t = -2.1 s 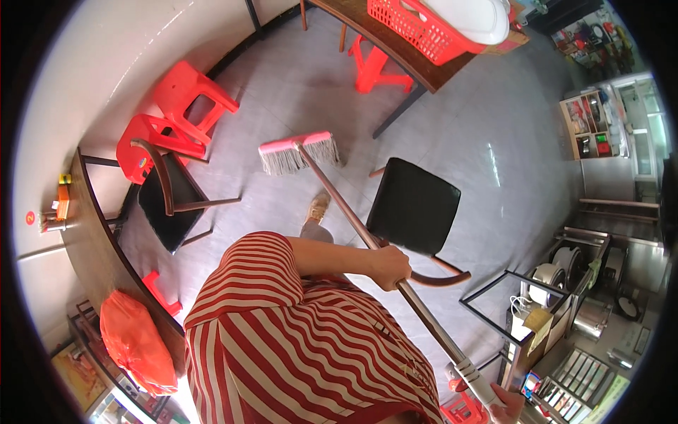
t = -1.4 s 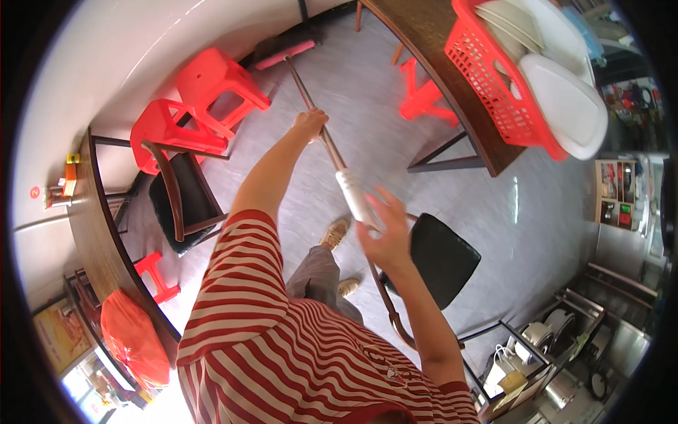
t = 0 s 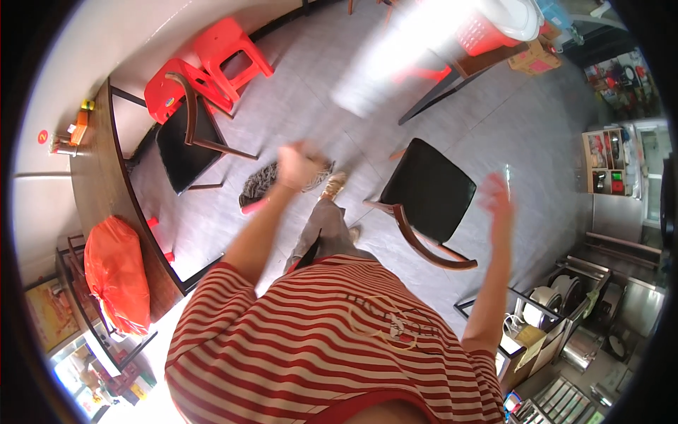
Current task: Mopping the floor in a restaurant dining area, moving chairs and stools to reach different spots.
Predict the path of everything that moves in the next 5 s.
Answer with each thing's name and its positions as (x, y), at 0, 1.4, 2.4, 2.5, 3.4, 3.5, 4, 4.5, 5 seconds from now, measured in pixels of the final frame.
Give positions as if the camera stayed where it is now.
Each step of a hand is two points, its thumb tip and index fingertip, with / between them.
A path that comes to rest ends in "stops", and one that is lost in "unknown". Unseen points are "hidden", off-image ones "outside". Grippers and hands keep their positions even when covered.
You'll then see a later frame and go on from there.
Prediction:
mop with pink head and metal handle: (278, 182) (196, 159) (200, 184) (190, 171) (209, 139) (209, 140) (200, 153) (172, 143) (264, 102)
wooden chair with black seat: (426, 196) (363, 70) (394, 64) stops
red plastic stool: (231, 55) (231, 55) (231, 55) (231, 55) (231, 49) (241, 35) (328, 16) (337, 14) (337, 14)
left hand: (316, 154)/(311, 159) (161, 146)/(166, 154) (170, 198)/(177, 197) (167, 180)/(174, 179) (180, 147)/(186, 151) (180, 149)/(184, 153) (172, 161)/(177, 164) (191, 126)/(197, 134) (281, 75)/(277, 76)
right hand: (499, 202)/(494, 186) (375, 47)/(378, 48) (348, 22)/(356, 4) (321, 18)/(325, 2) (246, 33)/(252, 36) (258, 21)/(263, 24) (349, 12)/(352, 21) outside outside

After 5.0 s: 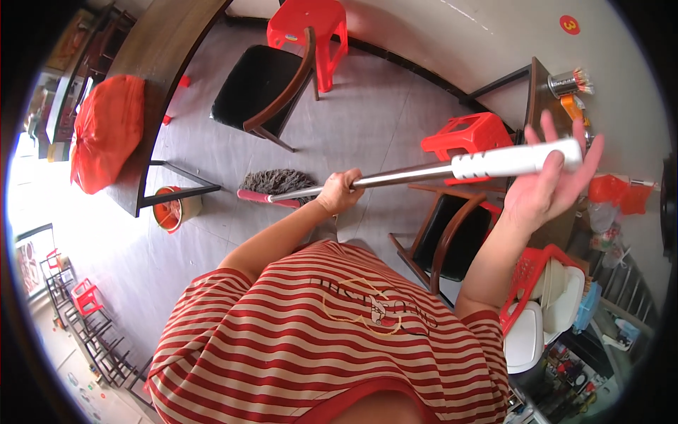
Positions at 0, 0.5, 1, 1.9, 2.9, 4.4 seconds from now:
mop with pink head and metal handle: (323, 190) (322, 291) (375, 255) (372, 144) (371, 96) (231, 301)
left hand: (360, 187)/(356, 183) (363, 285)/(355, 284) (405, 278)/(402, 277) (393, 184)/(390, 176) (419, 157)/(420, 149) (265, 291)/(265, 290)
right hand: (562, 149)/(596, 135) outside unknown

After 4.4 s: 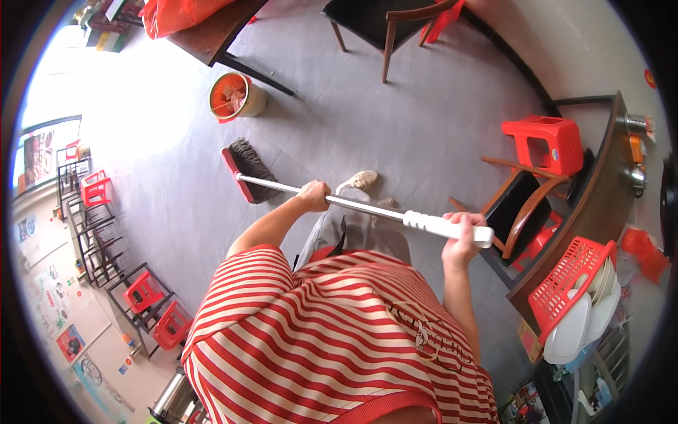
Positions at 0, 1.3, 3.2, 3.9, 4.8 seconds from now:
mop with pink head and metal handle: (293, 190) (519, 121) (282, 138) (277, 121) (353, 49)
wooden chair with black seat: (381, 21) (381, 21) (381, 21) (387, 8) (469, 86)
left hand: (325, 199)/(326, 199) (502, 149)/(510, 141) (292, 153)/(282, 153) (305, 114)/(301, 111) (361, 52)/(346, 59)
right hand: (466, 215)/(466, 220) (505, 243)/(507, 250) outside/(287, 373) (422, 16)/(421, 20) (540, 125)/(551, 130)

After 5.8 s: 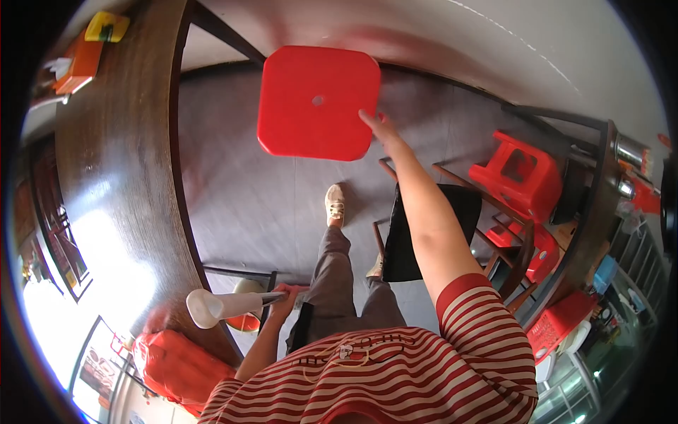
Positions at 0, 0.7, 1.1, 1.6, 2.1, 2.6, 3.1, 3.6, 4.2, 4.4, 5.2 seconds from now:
mop with pink head and metal handle: (270, 298) (273, 287) (353, 300) (389, 370) (422, 330) (366, 310) (264, 312) (372, 311) (251, 291) (273, 303) (350, 286)
red plastic stool: (318, 103) (456, 119) (457, 127) stops
left hand: (293, 287)/(291, 294) (299, 280)/(295, 288) (355, 307)/(350, 310) (441, 354)/(439, 349) (487, 351)/(488, 344) (414, 317)/(415, 315) (282, 296)/(283, 292) (417, 336)/(418, 332) (265, 283)/(263, 276) (292, 294)/(292, 289) (390, 324)/(393, 320)
right hand: (362, 112)/(369, 115) (509, 148)/(505, 150) (504, 393)/(523, 408) (598, 361)/(601, 353) (608, 360)/(614, 356) (500, 370)/(504, 369) (382, 348)/(387, 340) (496, 384)/(497, 385) (350, 357)/(351, 354) (383, 357)/(383, 354) (457, 380)/(457, 378)

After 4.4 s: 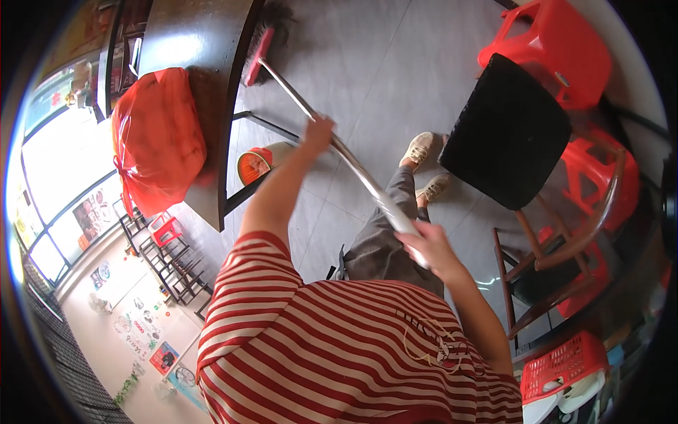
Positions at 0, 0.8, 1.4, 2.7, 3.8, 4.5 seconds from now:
mop with pink head and metal handle: (302, 104) (397, 147) (342, 45) outside (412, 75) outside
left hand: (325, 136)/(328, 130) (419, 228)/(424, 225) (367, 92)/(366, 86) (370, 36)/(369, 31) (418, 146)/(420, 142) (325, 42)/(327, 39)
right hand: (398, 240)/(398, 241) (463, 354)/(463, 352) (440, 197)/(441, 205) (450, 115)/(438, 122) (458, 288)/(465, 287) (386, 123)/(399, 118)

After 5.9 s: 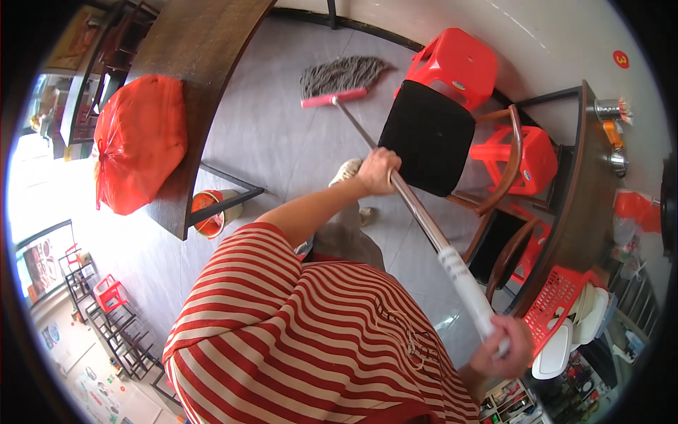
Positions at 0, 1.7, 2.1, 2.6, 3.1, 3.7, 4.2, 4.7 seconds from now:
mop with pink head and metal handle: (367, 138) (390, 43) (306, 27) (373, 107) (361, 82) (288, 85) (410, 41) (402, 56)
left hand: (398, 180)/(392, 172) (423, 77)/(427, 75) (295, 49)/(291, 45) (415, 147)/(415, 143) (394, 122)/(397, 118) (295, 122)/(290, 120) (437, 94)/(444, 82) (445, 104)/(439, 101)
right hand: (499, 329)/(503, 319) (565, 103)/(563, 103) (373, 36)/(374, 37) (557, 231)/(556, 231) (524, 114)/(524, 115) (387, 109)/(387, 110) (573, 166)/(567, 173) (626, 168)/(614, 176)

